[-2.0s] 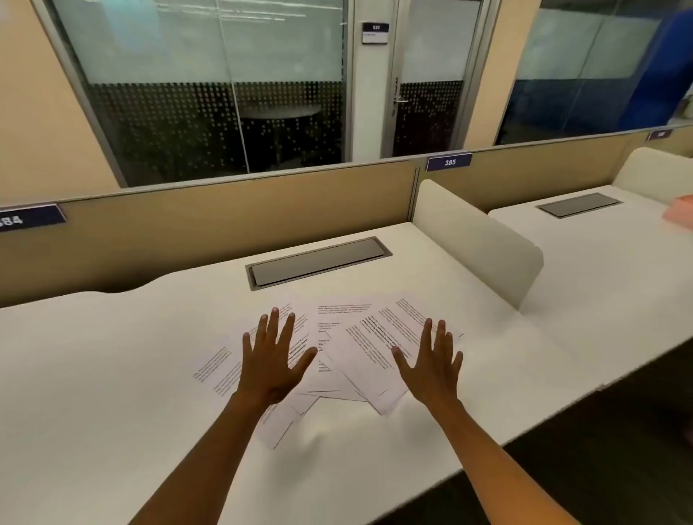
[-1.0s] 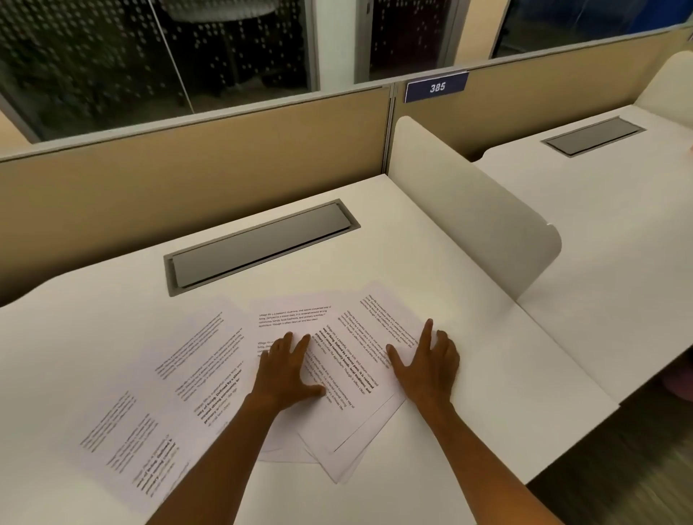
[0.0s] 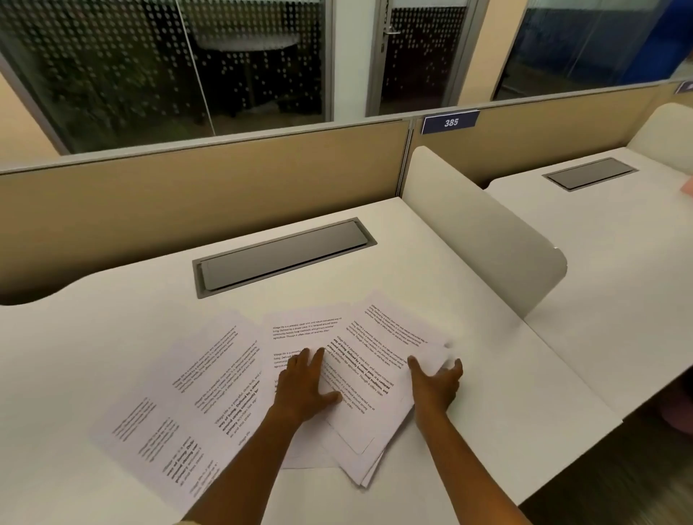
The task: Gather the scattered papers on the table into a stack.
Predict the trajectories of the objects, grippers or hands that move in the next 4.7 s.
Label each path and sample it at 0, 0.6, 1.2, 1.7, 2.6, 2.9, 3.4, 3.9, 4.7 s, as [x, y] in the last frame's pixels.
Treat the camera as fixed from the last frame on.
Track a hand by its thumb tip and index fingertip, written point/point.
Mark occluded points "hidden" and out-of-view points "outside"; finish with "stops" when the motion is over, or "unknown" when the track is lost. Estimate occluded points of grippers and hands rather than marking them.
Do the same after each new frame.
stack of printed white papers: [366, 377] [348, 375] [315, 383] [314, 385] [286, 383] [260, 396] [254, 408] [254, 409] [254, 415]
left hand: [342, 391]/[318, 345] [282, 377]/[266, 360] [279, 365]/[261, 355] [278, 355]/[250, 349] [235, 383]/[232, 376] [202, 399]/[195, 400] [196, 396]/[184, 401] [208, 389]/[188, 395] [213, 417]/[179, 416]
right hand: [406, 359]/[453, 360] [388, 369]/[397, 361] [352, 356]/[360, 352] [343, 353]/[354, 356] [309, 342]/[307, 341] [275, 353]/[283, 338] [267, 364]/[281, 343] [258, 370]/[275, 345] [246, 385]/[268, 345]

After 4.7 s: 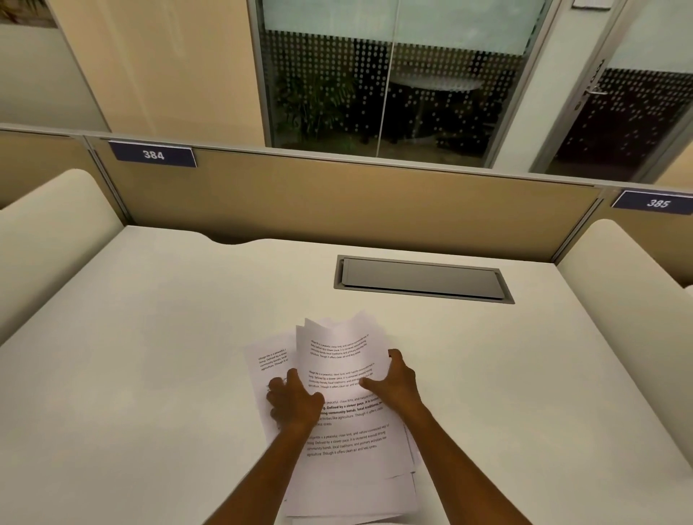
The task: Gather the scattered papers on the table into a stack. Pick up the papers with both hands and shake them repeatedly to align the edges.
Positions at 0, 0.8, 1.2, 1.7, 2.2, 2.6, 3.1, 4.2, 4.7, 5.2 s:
stack of printed white papers: [349, 409] [347, 411] [344, 415] [348, 390] [362, 329] [362, 306] [361, 323] [364, 328] stops
left hand: [321, 393]/[296, 376] [326, 377]/[298, 374] [322, 372]/[294, 366] [327, 361]/[293, 347] [328, 310]/[325, 305] [328, 294]/[321, 280] [325, 301]/[322, 292] [316, 249]/[325, 281] [315, 256]/[326, 281] [314, 258]/[327, 281]
right hand: [357, 380]/[383, 354] [369, 373]/[390, 371] [368, 387]/[378, 379] [369, 363]/[376, 350] [393, 315]/[403, 306] [395, 300]/[405, 291] [391, 317]/[402, 306] [435, 263]/[421, 286] [438, 275]/[426, 288] [431, 273]/[422, 290]

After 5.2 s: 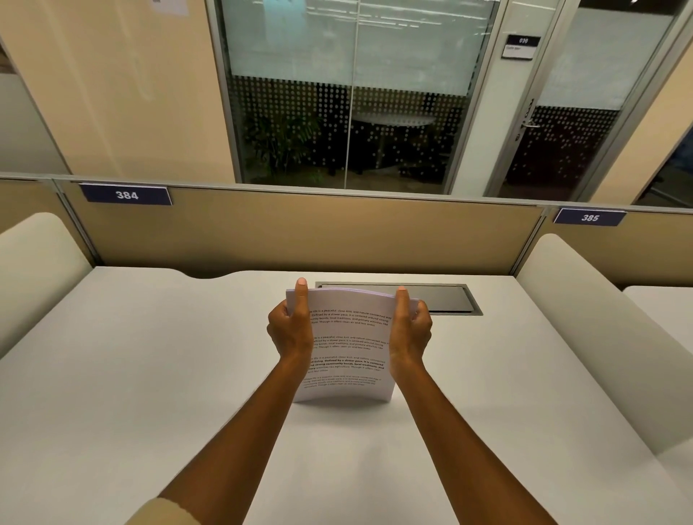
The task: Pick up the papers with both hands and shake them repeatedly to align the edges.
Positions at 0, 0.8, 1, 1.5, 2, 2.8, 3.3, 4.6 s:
stack of printed white papers: [349, 349] [349, 347] [349, 350] [348, 345] [345, 336] [348, 302] [343, 300] [340, 333]
left hand: [297, 284]/[311, 305] [322, 328]/[301, 319] [322, 342]/[301, 326] [318, 344]/[310, 331] [315, 349]/[306, 335] [306, 304]/[310, 299] [314, 279]/[321, 277] [282, 334]/[284, 325]
right hand: [405, 290]/[398, 307] [369, 336]/[391, 323] [370, 354]/[388, 338] [370, 352]/[386, 335] [371, 353]/[385, 337] [394, 308]/[412, 292] [393, 306]/[401, 293] [390, 341]/[392, 331]

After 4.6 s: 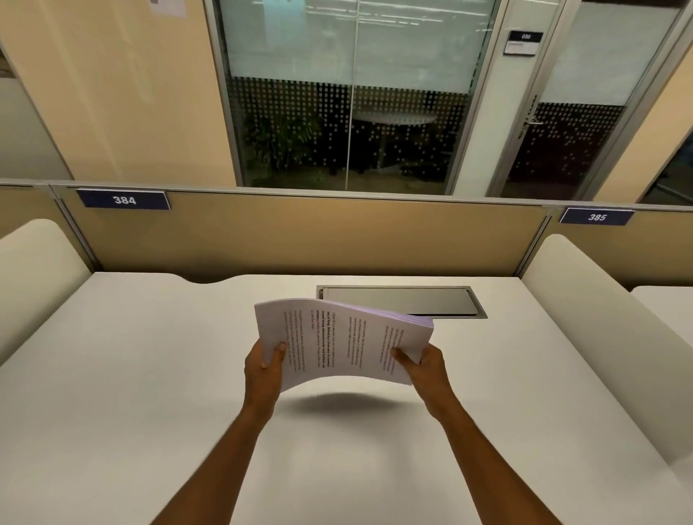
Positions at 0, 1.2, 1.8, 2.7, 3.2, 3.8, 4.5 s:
stack of printed white papers: [341, 341] [338, 361] [339, 334] [366, 323] [364, 330] [355, 341] [350, 350]
left hand: [282, 342]/[284, 333] [284, 379]/[278, 363] [291, 314]/[294, 306] [327, 287]/[312, 285] [317, 322]/[325, 320] [306, 334]/[313, 328] [306, 360]/[308, 353]
right hand: [393, 349]/[395, 338] [385, 380]/[395, 362] [415, 338]/[428, 329] [392, 314]/[393, 308] [402, 325]/[401, 320] [386, 342]/[391, 332] [382, 361]/[390, 348]

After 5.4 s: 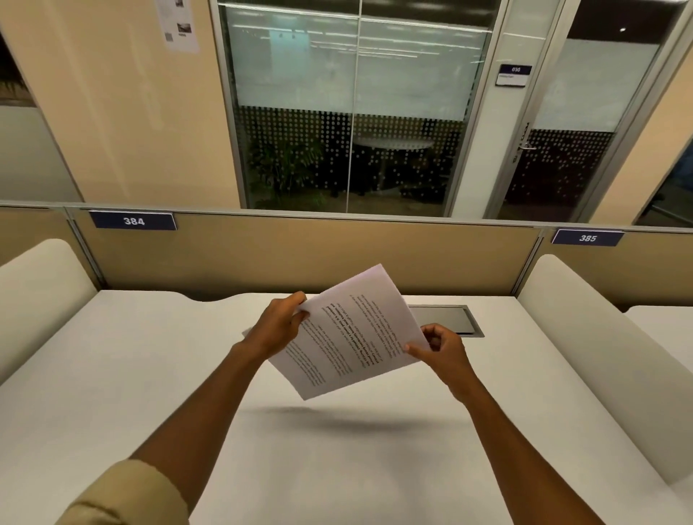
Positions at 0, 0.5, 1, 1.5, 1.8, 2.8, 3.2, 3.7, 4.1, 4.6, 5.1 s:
stack of printed white papers: [340, 337] [348, 357] [360, 371] [351, 357] [351, 360] [348, 371] [349, 333] [355, 332] [366, 338] [371, 353] [363, 377]
left hand: [303, 308]/[296, 316] [327, 321]/[321, 325] [294, 349]/[285, 342] [292, 353]/[295, 346] [290, 359]/[292, 353] [288, 364]/[286, 362] [292, 305]/[294, 316] [328, 284]/[322, 288] [331, 283]/[312, 266] [328, 367]/[331, 364] [318, 388]/[323, 389]
right hand: [405, 347]/[414, 338] [396, 338]/[396, 336] [414, 354]/[413, 348] [407, 351]/[406, 345] [404, 359]/[407, 350] [398, 375]/[402, 364] [409, 359]/[417, 353] [402, 340]/[399, 336] [413, 340]/[410, 342] [417, 366]/[411, 370] [409, 387]/[402, 386]

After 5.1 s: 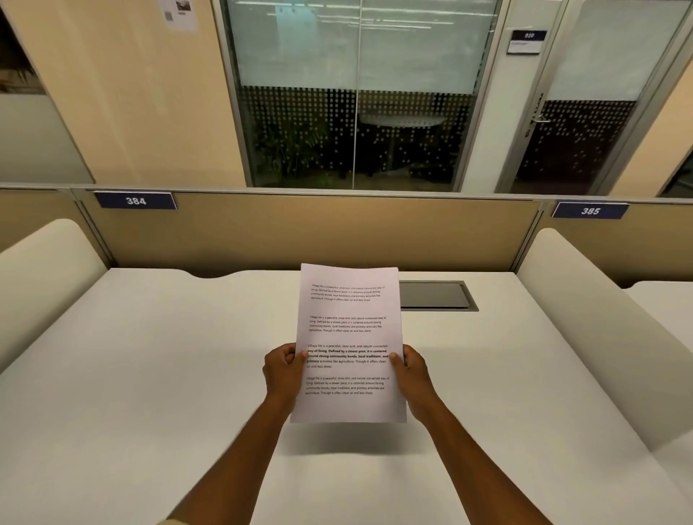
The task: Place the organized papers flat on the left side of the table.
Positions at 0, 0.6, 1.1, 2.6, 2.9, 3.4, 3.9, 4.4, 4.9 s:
stack of printed white papers: [349, 344] [330, 368] [274, 353] [107, 315] [110, 308] [111, 303] stops
left hand: [305, 354]/[310, 355] [289, 381]/[290, 376] [233, 368]/[234, 365] [72, 318]/[68, 320] [68, 311]/[68, 312] [64, 306]/[68, 306] [67, 304]/[71, 304] stops
right hand: [393, 354]/[387, 354] [372, 375]/[368, 371] [315, 359]/[313, 354] [142, 318]/[149, 314] [137, 314]/[145, 311] [139, 307]/[144, 307] [141, 305]/[147, 306] [142, 305]/[149, 306] [137, 304]/[150, 300]

